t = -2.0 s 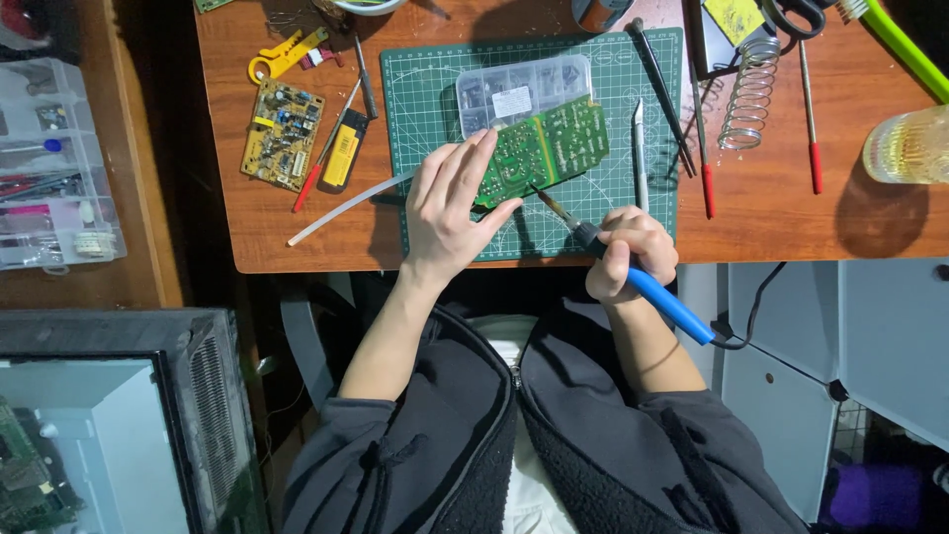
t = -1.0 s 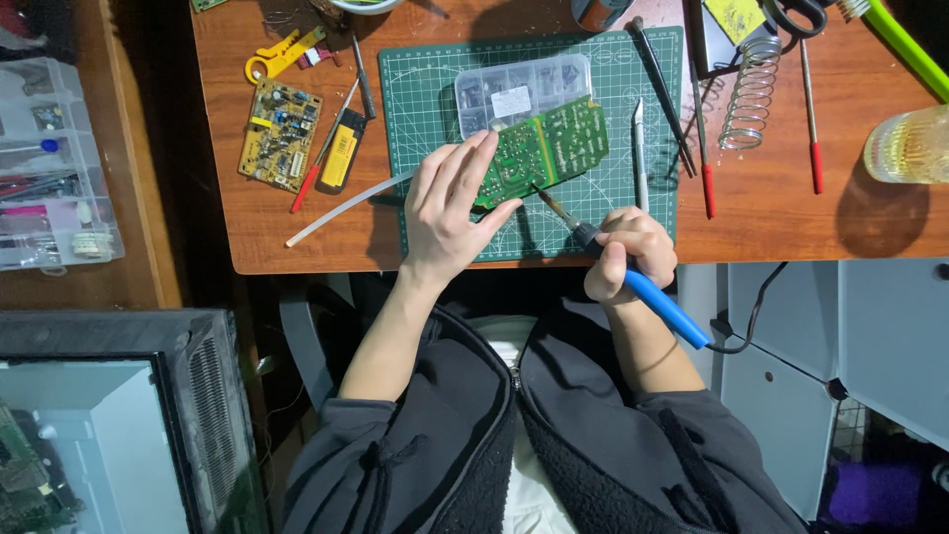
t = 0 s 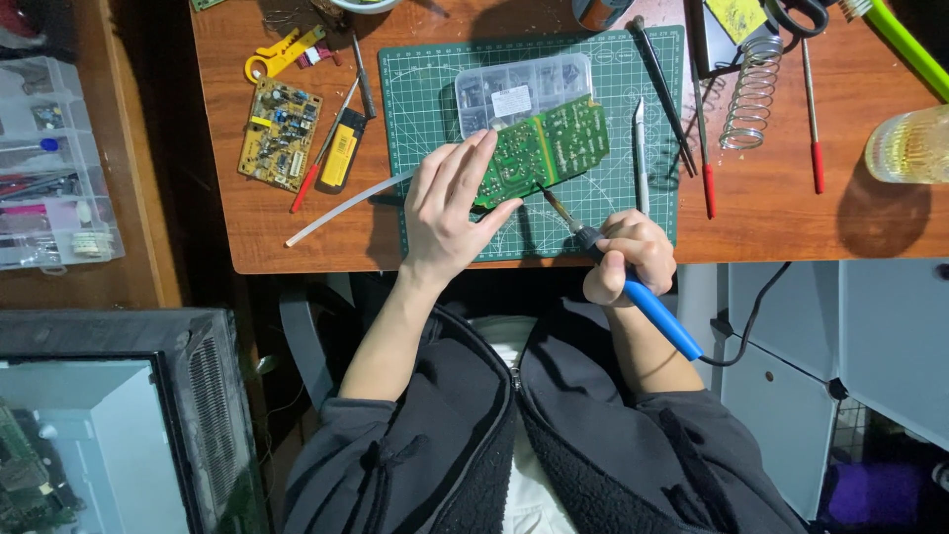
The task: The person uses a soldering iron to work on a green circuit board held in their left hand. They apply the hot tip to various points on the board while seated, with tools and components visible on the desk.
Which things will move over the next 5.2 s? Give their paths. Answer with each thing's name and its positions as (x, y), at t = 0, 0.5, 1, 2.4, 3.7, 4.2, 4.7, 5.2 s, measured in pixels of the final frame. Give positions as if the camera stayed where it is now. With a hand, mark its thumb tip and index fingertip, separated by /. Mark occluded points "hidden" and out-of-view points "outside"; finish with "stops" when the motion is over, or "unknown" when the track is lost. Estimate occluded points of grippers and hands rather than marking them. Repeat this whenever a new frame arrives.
right hand: (611, 249)/(598, 249) (618, 245)/(603, 246) (617, 244)/(604, 246) (615, 246)/(601, 245) (616, 239)/(603, 242) (626, 232)/(610, 238) (635, 233)/(616, 239) (628, 237)/(613, 241)

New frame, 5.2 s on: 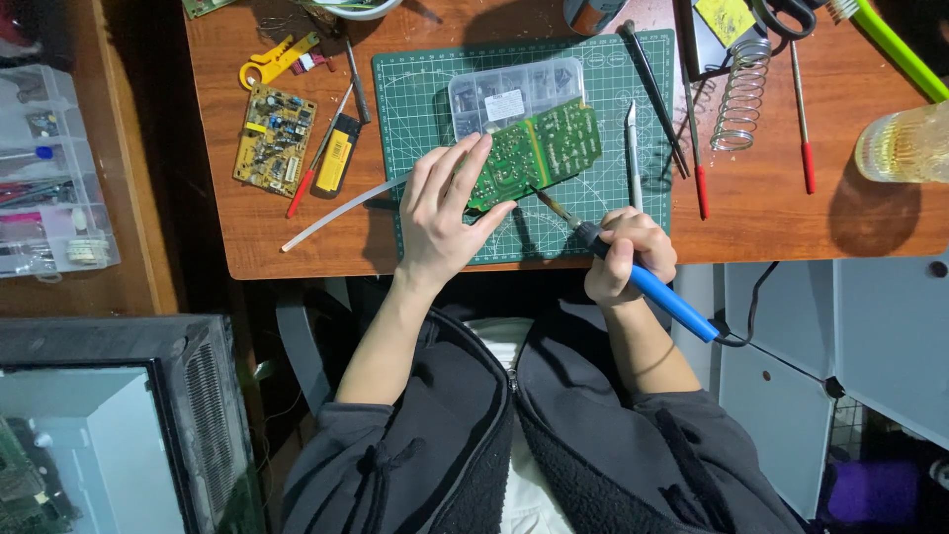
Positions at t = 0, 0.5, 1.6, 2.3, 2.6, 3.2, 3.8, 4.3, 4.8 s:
blue-handled soldering iron: (624, 263) (622, 264) (618, 266) (614, 270) (616, 270) (612, 267) (615, 267) (635, 269) (692, 259)
right hand: (621, 239)/(606, 243) (617, 240)/(602, 244) (611, 244)/(598, 248) (603, 247)/(593, 249) (610, 248)/(597, 250) (607, 245)/(596, 247) (611, 245)/(597, 248) (643, 249)/(626, 247) (708, 239)/(684, 243)

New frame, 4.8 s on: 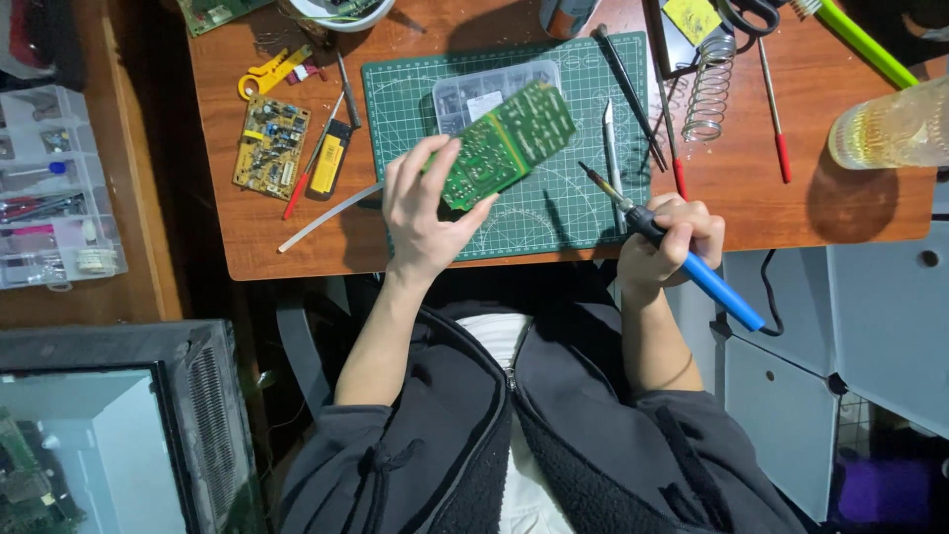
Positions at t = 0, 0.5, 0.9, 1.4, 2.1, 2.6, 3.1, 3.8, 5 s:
blue-handled soldering iron: (670, 246) (670, 255) (659, 256) (661, 282) (636, 254) (598, 257) (593, 251) (585, 253) (583, 256)
left hand: (491, 185)/(453, 140) (486, 182)/(441, 142) (488, 185)/(442, 143) (492, 187)/(445, 142) (491, 187)/(455, 143) (489, 186)/(467, 136) (489, 187)/(469, 139) (494, 194)/(484, 154) (494, 195)/(482, 156)
right hand: (684, 225)/(663, 231) (674, 229)/(653, 239) (657, 233)/(636, 241) (659, 255)/(637, 254) (638, 238)/(619, 235) (596, 240)/(584, 239) (588, 233)/(576, 232) (578, 240)/(563, 231) (578, 245)/(564, 237)

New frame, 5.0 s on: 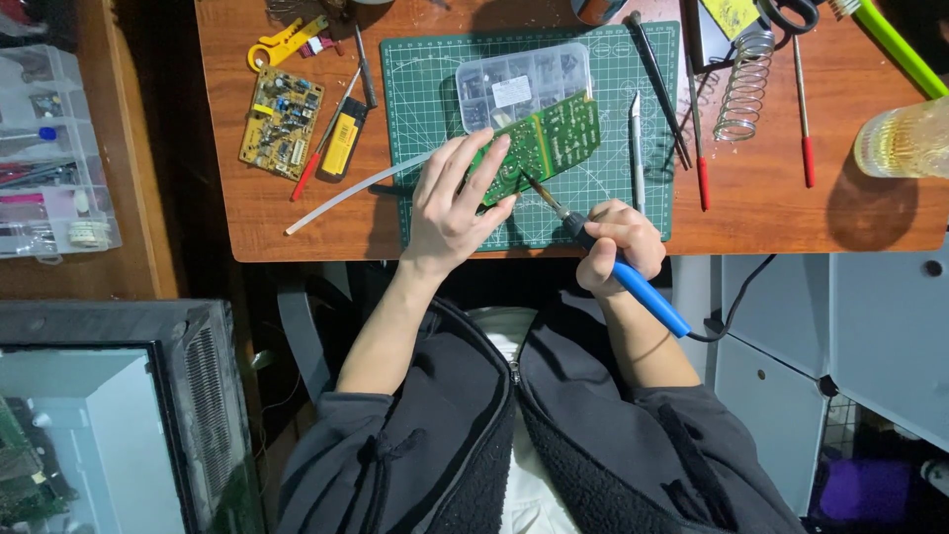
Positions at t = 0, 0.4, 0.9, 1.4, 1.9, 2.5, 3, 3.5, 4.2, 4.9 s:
blue-handled soldering iron: (605, 254) (608, 254) (649, 247) (650, 241) (650, 228) (639, 240) (636, 234) (642, 236) (632, 236) (628, 237)
left hand: (514, 186)/(510, 144) (515, 185)/(509, 140) (515, 175)/(504, 123) (514, 178)/(502, 122) (517, 173)/(506, 117) (515, 174)/(512, 125) (515, 174)/(516, 132) (515, 174)/(518, 136) (512, 174)/(513, 132) (512, 174)/(508, 126)
right hand: (602, 243)/(586, 232) (607, 244)/(591, 232) (665, 245)/(644, 223) (653, 215)/(640, 213) (643, 202)/(628, 205) (633, 214)/(618, 217) (629, 209)/(615, 213) (639, 211)/(622, 216) (627, 214)/(614, 216) (623, 214)/(611, 216)

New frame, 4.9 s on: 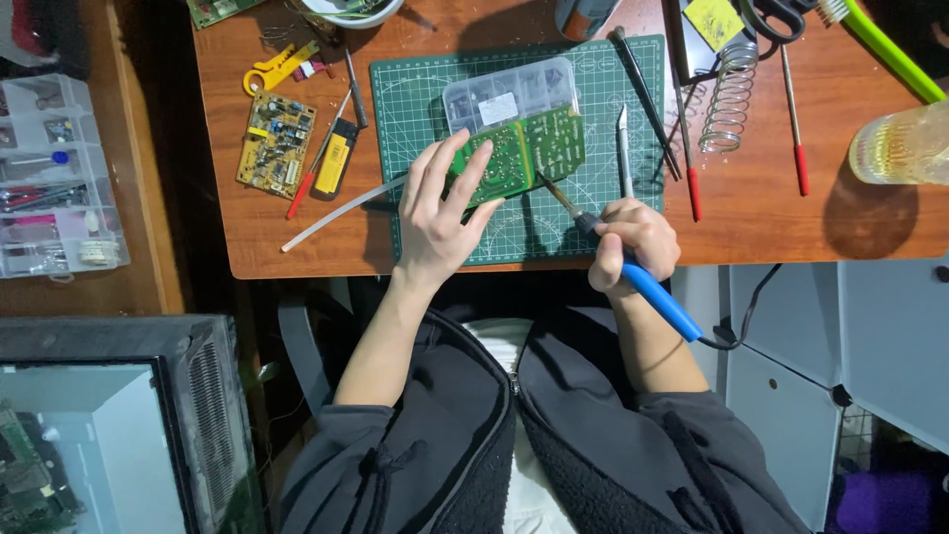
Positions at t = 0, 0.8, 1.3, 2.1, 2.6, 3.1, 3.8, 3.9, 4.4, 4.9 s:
right hand: (610, 233)/(600, 234) (620, 233)/(606, 230) (630, 229)/(614, 230) (621, 227)/(608, 229) (619, 226)/(605, 228) (620, 225)/(606, 225) (620, 226)/(607, 228) (623, 226)/(609, 228) (627, 224)/(612, 226) (629, 233)/(614, 234)

